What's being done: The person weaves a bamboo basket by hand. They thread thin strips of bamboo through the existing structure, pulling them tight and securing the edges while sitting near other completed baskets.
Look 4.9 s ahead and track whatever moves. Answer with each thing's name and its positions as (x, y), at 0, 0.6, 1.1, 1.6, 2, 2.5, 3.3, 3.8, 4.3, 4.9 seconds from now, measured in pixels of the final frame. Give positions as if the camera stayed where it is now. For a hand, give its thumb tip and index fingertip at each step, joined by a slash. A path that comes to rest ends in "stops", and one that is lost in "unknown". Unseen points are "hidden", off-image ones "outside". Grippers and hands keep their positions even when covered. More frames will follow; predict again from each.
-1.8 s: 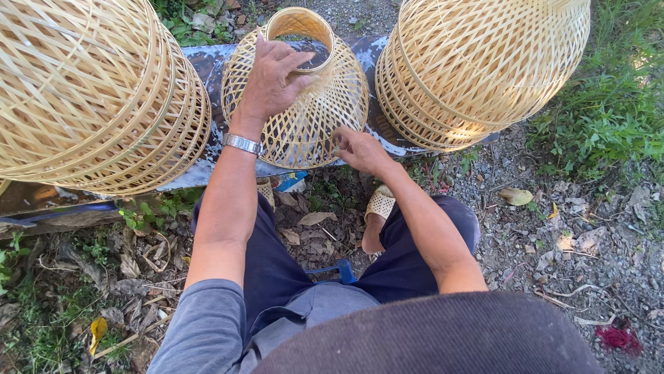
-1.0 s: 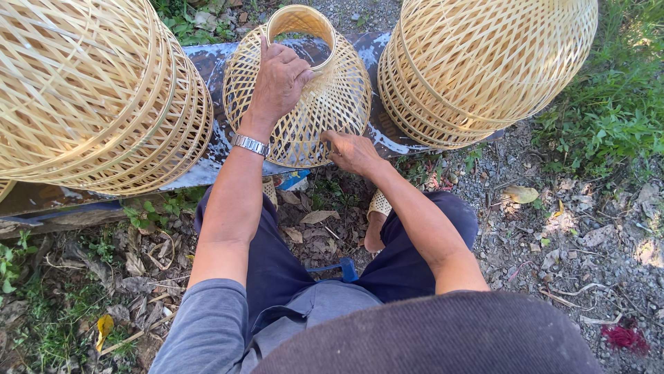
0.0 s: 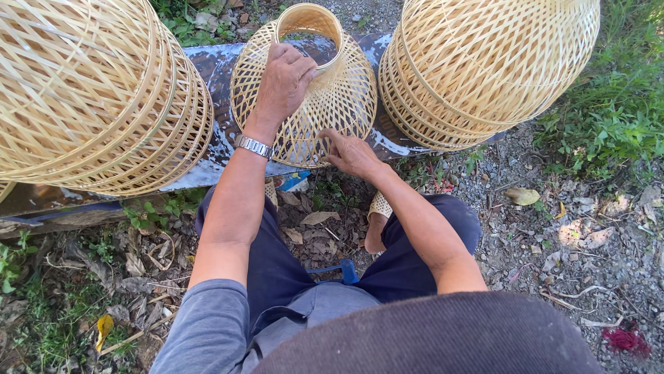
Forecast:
right hand: (328, 159)/(322, 136) (324, 156)/(322, 137) (325, 155)/(321, 137) (308, 163)/(302, 140) (290, 174)/(291, 136) (303, 187)/(297, 162) (321, 154)/(325, 134) (328, 150)/(332, 137) (327, 158)/(330, 136) (324, 158)/(323, 136)

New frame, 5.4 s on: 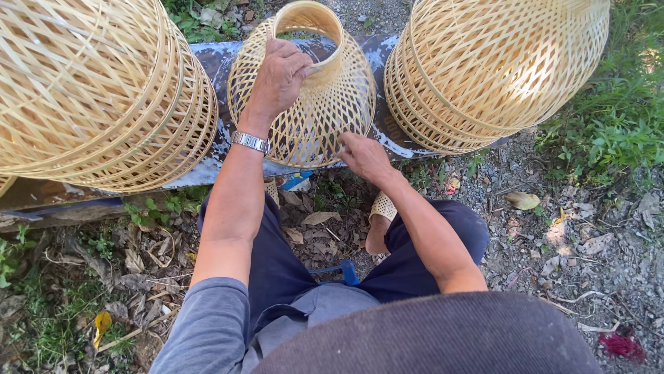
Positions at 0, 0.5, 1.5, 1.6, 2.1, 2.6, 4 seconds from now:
right hand: (338, 155)/(341, 142) (324, 160)/(326, 136) (321, 158)/(323, 142) (319, 161)/(317, 139) (314, 164)/(309, 143) (326, 160)/(324, 140) (333, 161)/(330, 140)

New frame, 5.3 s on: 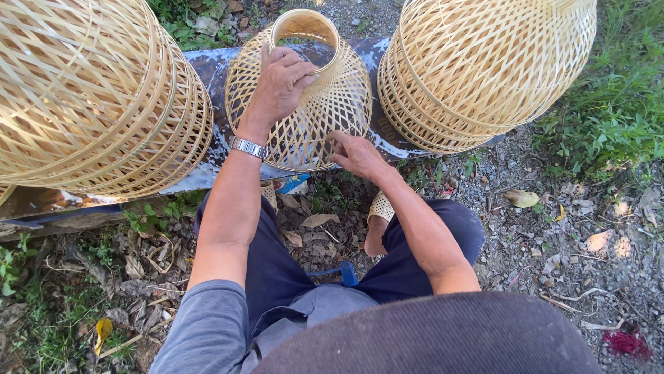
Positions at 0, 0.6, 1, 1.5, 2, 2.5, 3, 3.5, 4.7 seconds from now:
right hand: (330, 160)/(330, 141) (322, 159)/(322, 138) (321, 161)/(322, 141) (312, 164)/(312, 142) (320, 159)/(320, 145) (338, 153)/(335, 142) (340, 147)/(338, 136) (336, 151)/(333, 132) (330, 152)/(327, 134)

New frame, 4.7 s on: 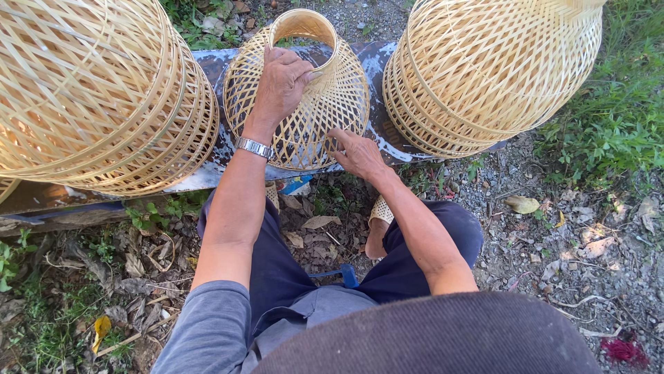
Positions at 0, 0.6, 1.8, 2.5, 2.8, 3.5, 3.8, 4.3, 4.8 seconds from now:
left hand: (314, 77)/(313, 70) (313, 76)/(312, 69) (312, 76)/(312, 69) (311, 76)/(311, 69) (312, 65)/(311, 63) (325, 64)/(321, 62) stops
right hand: (335, 154)/(332, 136) (333, 157)/(331, 142) (315, 165)/(309, 144) (317, 164)/(309, 144) (316, 150)/(319, 138) (330, 146)/(333, 144) stops

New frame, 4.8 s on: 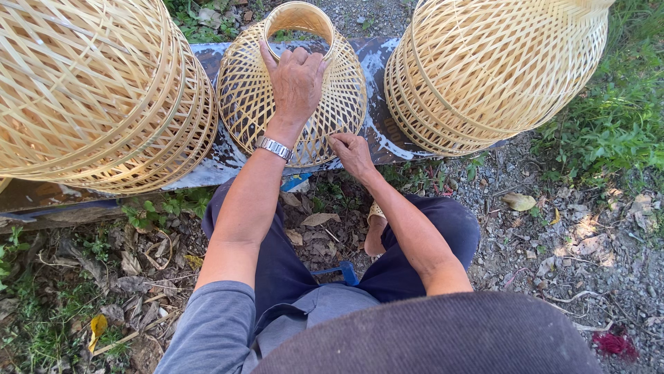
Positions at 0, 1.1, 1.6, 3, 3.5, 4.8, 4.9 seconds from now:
right hand: (330, 139)/(330, 140) (336, 136)/(335, 138) (335, 141)/(337, 138) (337, 145)/(333, 135) (337, 139)/(338, 133) (325, 152)/(327, 141) (324, 149)/(325, 139)

